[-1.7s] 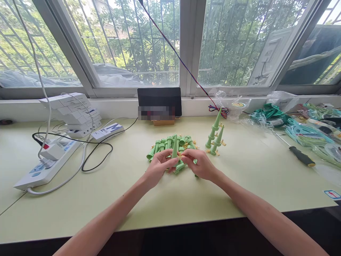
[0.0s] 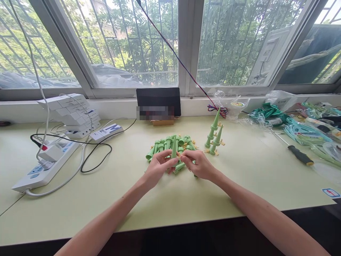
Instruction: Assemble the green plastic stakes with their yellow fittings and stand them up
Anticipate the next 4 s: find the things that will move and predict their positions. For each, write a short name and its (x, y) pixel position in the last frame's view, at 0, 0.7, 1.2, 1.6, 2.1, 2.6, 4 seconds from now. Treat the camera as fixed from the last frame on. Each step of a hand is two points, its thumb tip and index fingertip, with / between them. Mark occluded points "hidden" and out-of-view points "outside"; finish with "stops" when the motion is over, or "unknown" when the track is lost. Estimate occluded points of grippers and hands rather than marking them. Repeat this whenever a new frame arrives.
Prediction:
green plastic stake: (174, 151) (173, 151) (173, 152) (173, 152) (173, 152) (174, 151) (191, 148)
right hand: (181, 157)/(186, 165) (180, 158)/(182, 162) (180, 158)/(182, 163) (180, 158)/(182, 163) (180, 159)/(182, 163) (181, 157)/(180, 157) (193, 147)/(194, 150)

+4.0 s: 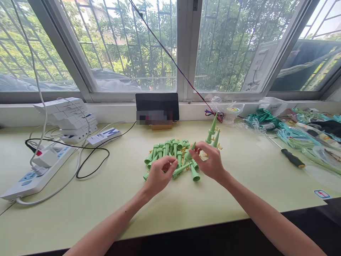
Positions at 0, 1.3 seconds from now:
green plastic stake: (190, 152) (221, 128)
right hand: (193, 151)/(194, 154) (221, 123)/(221, 127)

